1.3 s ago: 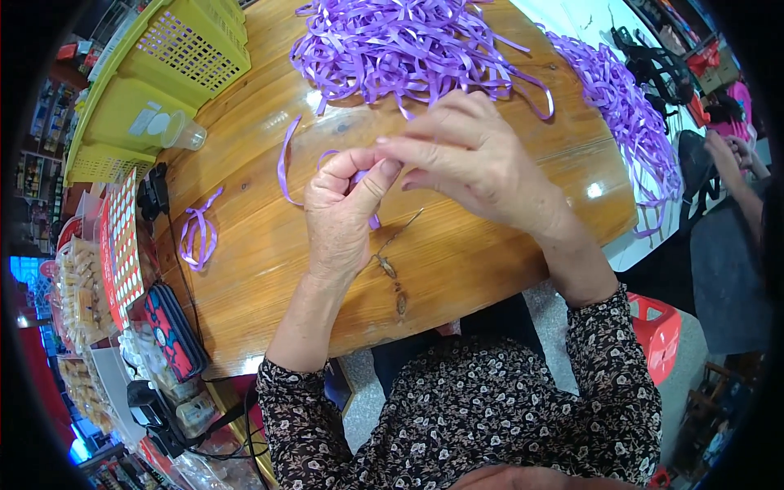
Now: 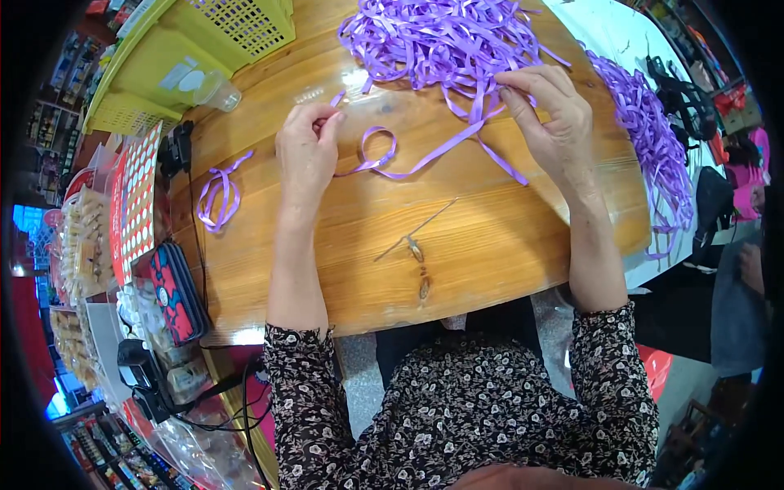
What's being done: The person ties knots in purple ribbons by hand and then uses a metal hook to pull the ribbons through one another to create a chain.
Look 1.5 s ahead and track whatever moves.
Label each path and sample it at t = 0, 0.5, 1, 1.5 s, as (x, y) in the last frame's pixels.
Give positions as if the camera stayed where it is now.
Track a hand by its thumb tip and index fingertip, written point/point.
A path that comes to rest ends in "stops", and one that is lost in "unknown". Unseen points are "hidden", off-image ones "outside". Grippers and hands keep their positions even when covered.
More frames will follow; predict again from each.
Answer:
purple satin ribbon: (423, 159) (424, 158) (406, 141) (453, 88)
left hand: (336, 117)/(330, 113) (384, 157)/(380, 148) (404, 148)/(412, 141) (331, 125)/(334, 117)
right hand: (510, 91)/(505, 79) (468, 127)/(456, 93) (437, 168)/(420, 138) (535, 90)/(532, 80)

